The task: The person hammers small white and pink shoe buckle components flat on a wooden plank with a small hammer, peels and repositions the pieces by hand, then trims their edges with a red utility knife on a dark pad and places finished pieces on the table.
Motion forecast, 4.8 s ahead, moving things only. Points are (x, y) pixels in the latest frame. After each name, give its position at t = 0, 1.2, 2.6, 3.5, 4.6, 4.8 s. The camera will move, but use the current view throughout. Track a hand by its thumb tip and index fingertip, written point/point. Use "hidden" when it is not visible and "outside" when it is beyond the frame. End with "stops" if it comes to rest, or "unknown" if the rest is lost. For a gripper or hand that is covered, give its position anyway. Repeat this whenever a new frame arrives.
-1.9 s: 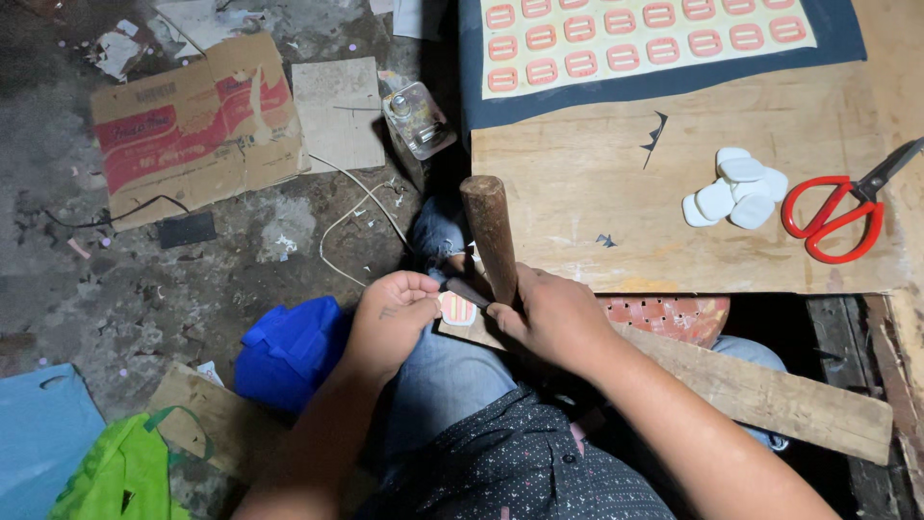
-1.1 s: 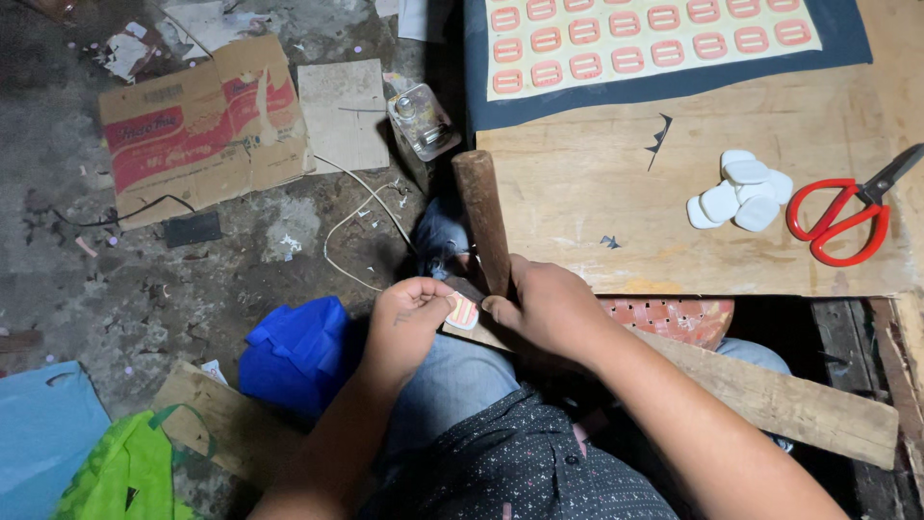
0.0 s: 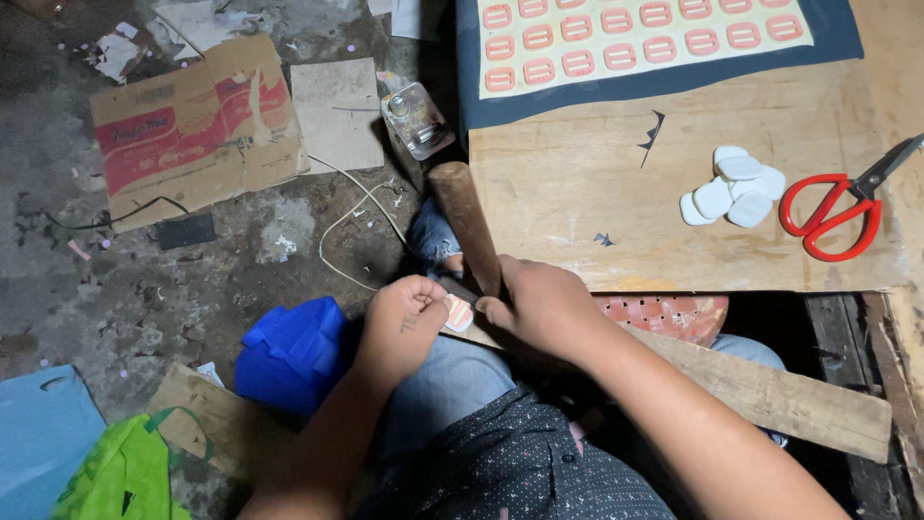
wooden-handled hammer: (471, 231) (458, 241) (680, 385) (623, 362) (637, 371) (601, 366)
white and pink buckle piece: (456, 313) (460, 316) (531, 337) stops
long wooden plank: (681, 367) (681, 367) (655, 367) stops
left hand: (447, 304)/(448, 302) (451, 314)/(451, 307) (525, 337)/(524, 327) (537, 364)/(538, 346) (551, 360)/(527, 331) (557, 360)/(530, 321)
right hand: (483, 309)/(494, 279) (492, 308)/(495, 278) (670, 350)/(637, 318) (586, 381)/(595, 367) (600, 387)/(607, 346) (587, 392)/(589, 358)

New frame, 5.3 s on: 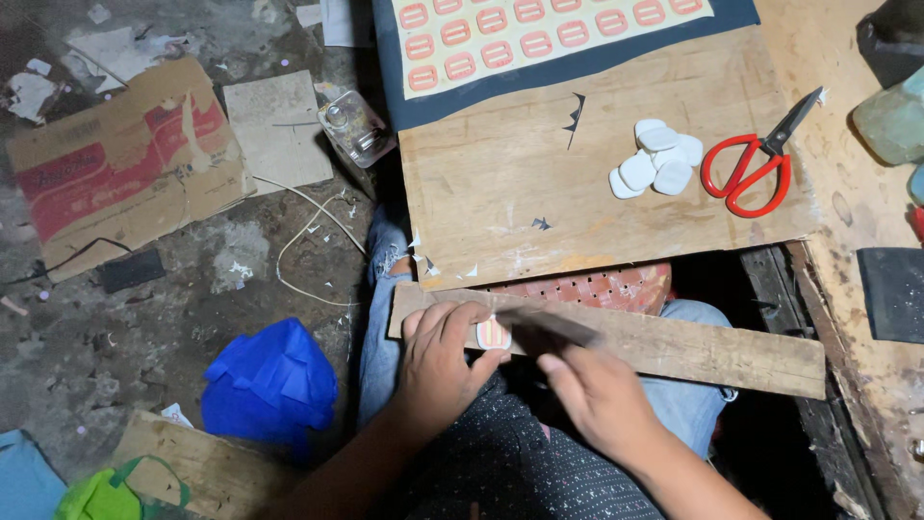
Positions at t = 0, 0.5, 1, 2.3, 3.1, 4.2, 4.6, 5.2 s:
wooden-handled hammer: (550, 335) (548, 342) (556, 337) (617, 333) (649, 348) (774, 244) (792, 206) (804, 234)
white and pink buckle piece: (494, 332) (494, 333) (496, 334) (492, 311) (547, 285) (519, 302) (527, 214) (476, 205)
left hand: (505, 356)/(485, 312) (514, 356)/(483, 301) (505, 358)/(487, 310) (489, 314)/(495, 299) (550, 285)/(561, 285) (524, 297)/(529, 293) (519, 217)/(521, 206) (467, 203)/(475, 199)
right hand: (548, 363)/(553, 356) (549, 376)/(549, 355) (556, 370)/(553, 353) (616, 343)/(600, 335) (659, 314)/(638, 302) (752, 260)/(784, 219) (762, 195)/(796, 171) (559, 311)/(568, 280)

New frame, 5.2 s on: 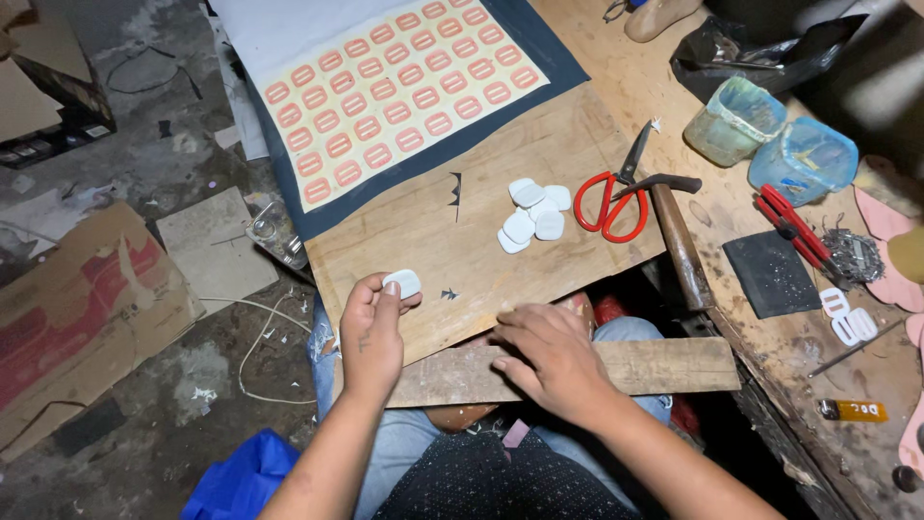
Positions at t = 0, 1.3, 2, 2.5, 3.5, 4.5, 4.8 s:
white and pink buckle piece: (401, 285) (444, 318) (441, 302) (446, 309) (404, 294) (454, 313) (453, 309)
dark square cutting pad: (771, 273) (787, 254) (464, 302) (467, 287) stops
red utility knife: (793, 227) (793, 227) (793, 227) (793, 227) (793, 227) (831, 203) (822, 238)
left hand: (392, 286)/(400, 279) (442, 319)/(445, 310) (428, 321)/(432, 303) (438, 322)/(440, 305) (401, 305)/(400, 296) (460, 335)/(452, 304) (455, 332)/(450, 307)
right hand: (498, 364)/(499, 333) (814, 287)/(813, 285) (493, 349)/(493, 323) (722, 262)/(730, 254) (520, 291)/(522, 297) (808, 232)/(837, 222) (765, 236)/(769, 232)

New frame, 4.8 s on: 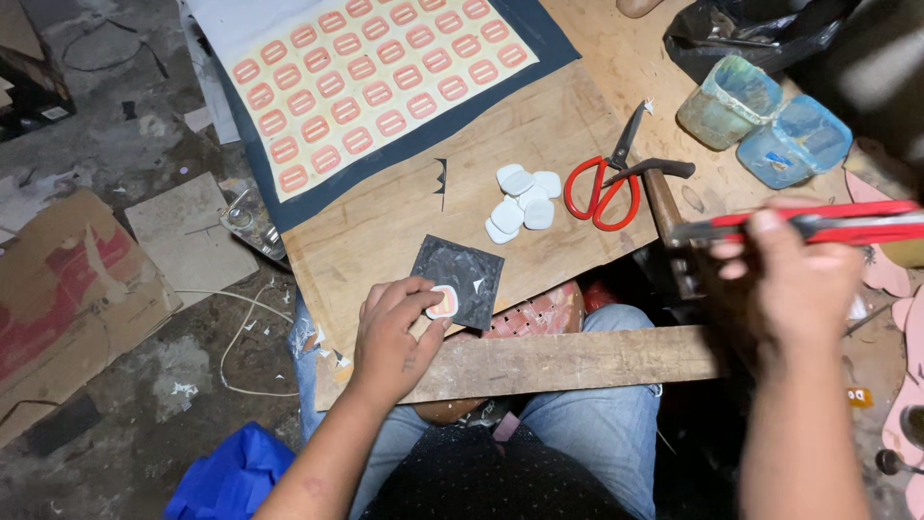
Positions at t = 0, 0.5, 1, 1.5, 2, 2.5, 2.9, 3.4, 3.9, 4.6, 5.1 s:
white and pink buckle piece: (442, 300) (453, 283) (454, 285) (452, 283) (452, 283) (454, 283) (454, 282) (443, 278) (445, 280) (451, 287) (453, 283)
long wooden plank: (525, 364) (525, 364) (525, 364) (525, 364) (525, 364) (529, 364) (523, 356) (478, 315) (489, 296) (294, 326) (294, 326)
red utility knife: (816, 224) (626, 286) (505, 290) (479, 295) (483, 275) (525, 377) (523, 371) (478, 337) (519, 311) (557, 294) (497, 307)
left hand: (444, 324)/(439, 298) (463, 307)/(448, 288) (453, 309)/(447, 287) (453, 308)/(452, 289) (455, 307)/(448, 286) (459, 336)/(445, 292) (456, 341)/(447, 287) (444, 338)/(435, 287) (442, 336)/(434, 290) (451, 318)/(444, 294) (452, 307)/(446, 295)
right hand: (757, 222)/(761, 218) (583, 268)/(584, 250) (484, 286)/(484, 265) (471, 292)/(468, 276) (482, 287)/(481, 281) (558, 398)/(541, 338) (541, 393)/(529, 332) (500, 346)/(494, 308) (532, 320)/(540, 297) (532, 296)/(529, 281) (477, 295)/(476, 275)

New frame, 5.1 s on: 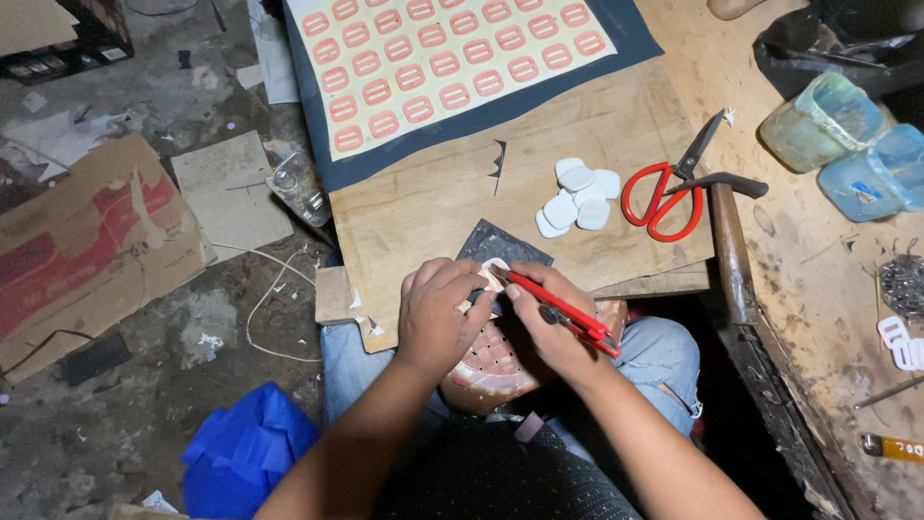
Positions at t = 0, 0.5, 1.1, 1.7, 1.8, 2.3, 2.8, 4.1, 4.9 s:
white and pink buckle piece: (494, 274) (496, 273) (497, 275) (531, 187) (533, 188) (542, 190) stops
white and pink buckle piece: (560, 211) (560, 211) (560, 211) (560, 211) (560, 211) (521, 225) (492, 268) (497, 268) (500, 270)
red utility knife: (560, 309) (528, 344) (585, 322) (633, 281) (635, 283) (632, 287) (627, 276) (568, 302) (577, 308)
left hand: (488, 298)/(484, 285) (487, 298)/(484, 287) (491, 297)/(488, 278) (520, 186)/(518, 168) (542, 214)/(541, 194) (503, 235)/(511, 226) (480, 289)/(488, 246) (497, 294)/(493, 276) (501, 294)/(493, 277)
right hand: (516, 289)/(517, 268) (493, 303)/(495, 285) (534, 298)/(533, 279) (602, 252)/(580, 246) (603, 256)/(582, 250) (599, 258)/(579, 252) (594, 243)/(570, 236) (520, 279)/(519, 264) (528, 291)/(526, 275)

